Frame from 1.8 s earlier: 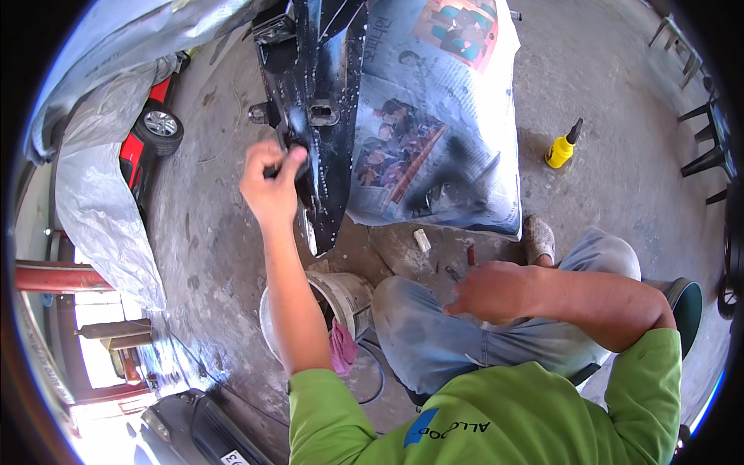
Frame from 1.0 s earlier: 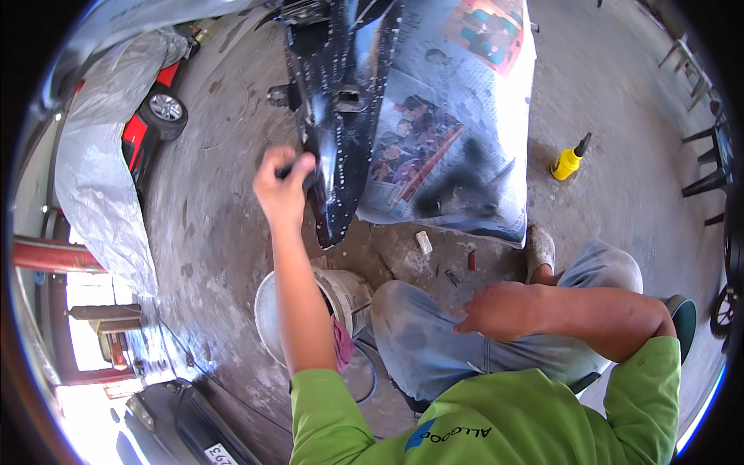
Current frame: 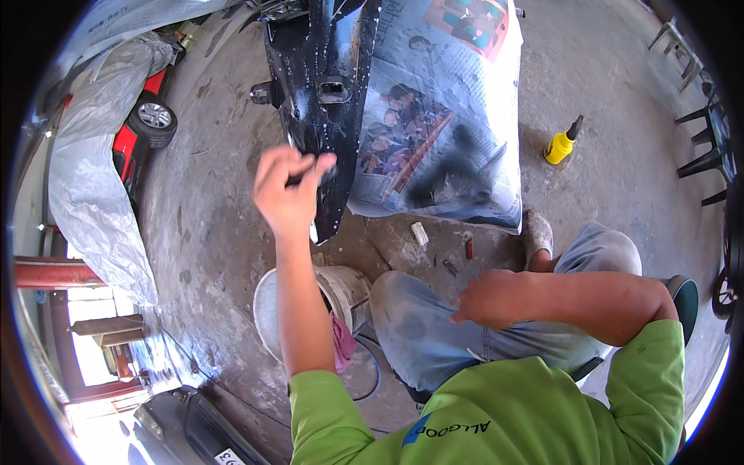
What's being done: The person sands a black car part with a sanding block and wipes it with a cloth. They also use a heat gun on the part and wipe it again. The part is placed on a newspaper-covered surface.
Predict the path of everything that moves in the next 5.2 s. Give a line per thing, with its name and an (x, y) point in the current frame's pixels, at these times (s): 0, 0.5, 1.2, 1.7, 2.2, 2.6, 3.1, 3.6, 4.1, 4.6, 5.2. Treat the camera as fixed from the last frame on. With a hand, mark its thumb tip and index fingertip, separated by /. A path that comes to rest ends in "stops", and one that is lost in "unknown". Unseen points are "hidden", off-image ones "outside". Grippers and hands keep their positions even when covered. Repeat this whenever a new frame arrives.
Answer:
dark sanding block wrapped in sandpaper: (302, 173) (322, 151) (325, 147) (320, 183) (304, 201) (291, 164) (318, 175) (318, 254) (411, 253) (379, 6) (379, 25)
left hand: (331, 159)/(305, 165) (344, 137)/(317, 141) (342, 138)/(328, 139) (329, 171)/(325, 170) (322, 193)/(312, 187) (308, 159)/(296, 153) (331, 168)/(326, 159) (324, 251)/(322, 249) (382, 251)/(390, 224) (345, 286)/(301, 272) (347, 287)/(312, 273)
right hand: (482, 315)/(456, 321) (482, 316)/(460, 320) (475, 317)/(455, 318) (473, 312)/(457, 313) (478, 310)/(455, 315) (479, 314)/(453, 318) (482, 317)/(456, 320) (481, 313)/(454, 313) (402, 264)/(396, 243) (346, 7)/(366, 37) (342, 33)/(372, 45)

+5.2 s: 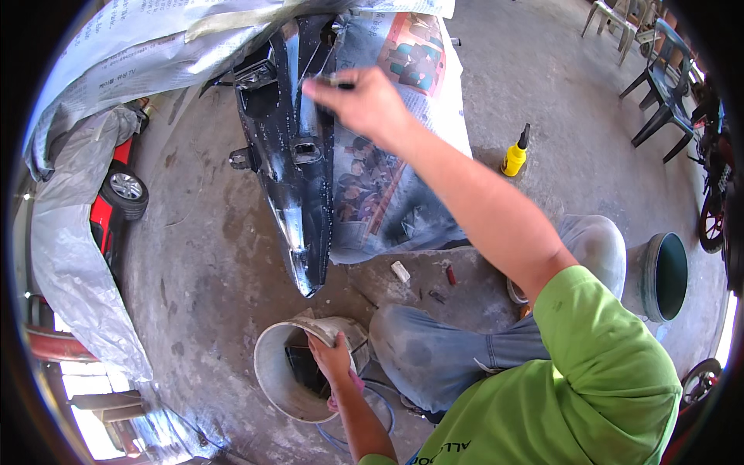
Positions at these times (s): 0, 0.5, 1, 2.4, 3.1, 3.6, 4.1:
dark sanding block wrapped in sandpaper: (334, 84) (323, 104) (330, 126) (340, 60) (337, 175) (332, 77) (324, 110)
right hand: (303, 96)/(329, 103) (297, 112)/(326, 111) (298, 132)/(324, 129) (320, 49)/(324, 78) (310, 169)/(313, 189) (306, 74)/(318, 99) (298, 118)/(330, 127)

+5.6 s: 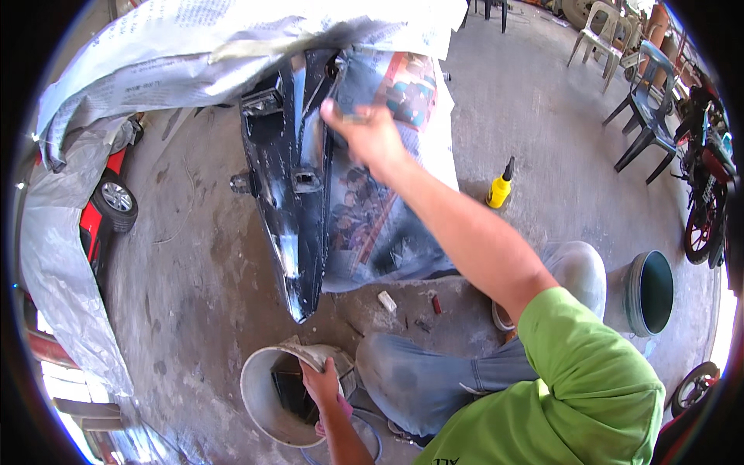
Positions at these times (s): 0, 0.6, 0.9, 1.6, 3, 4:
dark sanding block wrapped in sandpaper: (348, 117) (355, 78) (359, 65) (345, 88) (357, 177) (337, 166)
right hand: (317, 108)/(344, 120) (326, 80)/(338, 102) (333, 60)/(345, 80) (332, 88)/(343, 92) (335, 165)/(335, 173) (307, 161)/(312, 164)

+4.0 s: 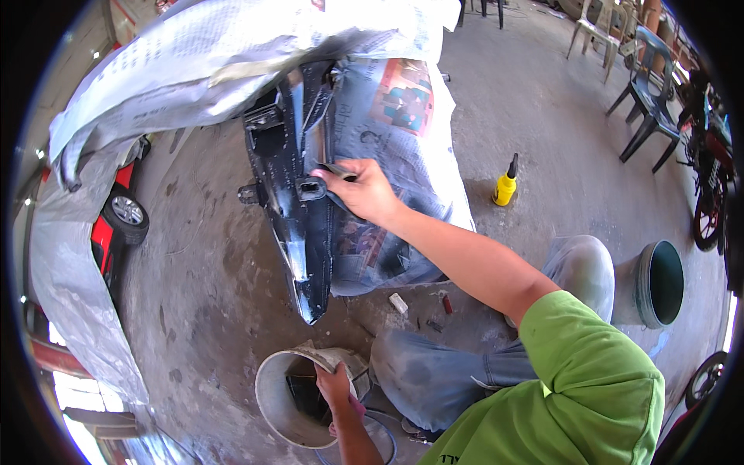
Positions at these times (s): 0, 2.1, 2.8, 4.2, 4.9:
dark sanding block wrapped in sandpaper: (335, 174) (330, 150) (324, 175) (342, 274) (345, 306)
right hand: (306, 172)/(312, 174) (312, 145)/(311, 170) (307, 169)/(315, 203) (318, 284)/(332, 286) (319, 308)/(334, 304)

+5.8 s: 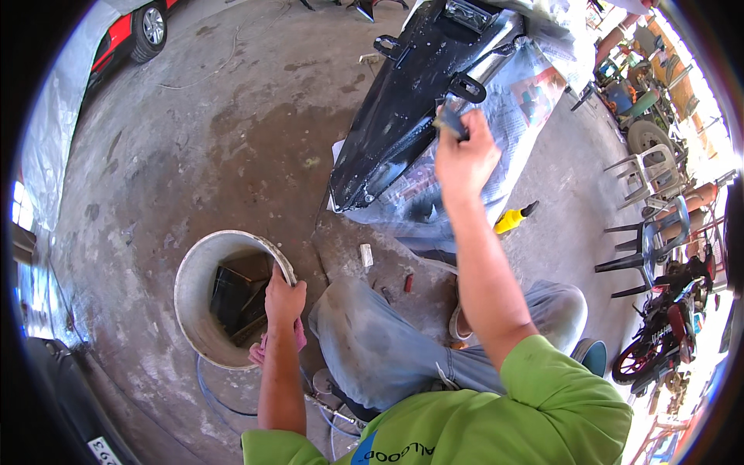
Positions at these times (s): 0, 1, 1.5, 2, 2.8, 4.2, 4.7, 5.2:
dark sanding block wrapped in sandpaper: (451, 122) (382, 129) (471, 55) (415, 32) (524, 32) (518, 28) (511, 24) (478, 52)
right hand: (436, 124)/(445, 127) (395, 141)/(385, 133) (466, 62)/(463, 53) (441, 39)/(434, 26) (510, 17)/(506, 22) (504, 14)/(499, 20) (490, 21)/(497, 24) (472, 46)/(476, 44)

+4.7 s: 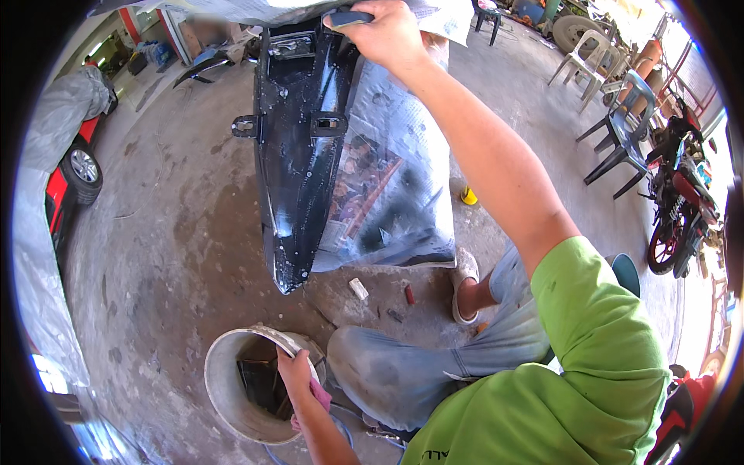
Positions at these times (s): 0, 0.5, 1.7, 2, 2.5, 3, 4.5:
dark sanding block wrapped in sandpaper: (350, 19) (332, 70) (333, 38) (327, 80) (333, 63) (321, 78) (287, 99)
right hand: (326, 32)/(339, 26) (321, 69)/(327, 61) (306, 61)/(321, 52) (315, 83)/(332, 69) (312, 78)/(337, 67) (306, 85)/(328, 73) (299, 105)/(290, 97)

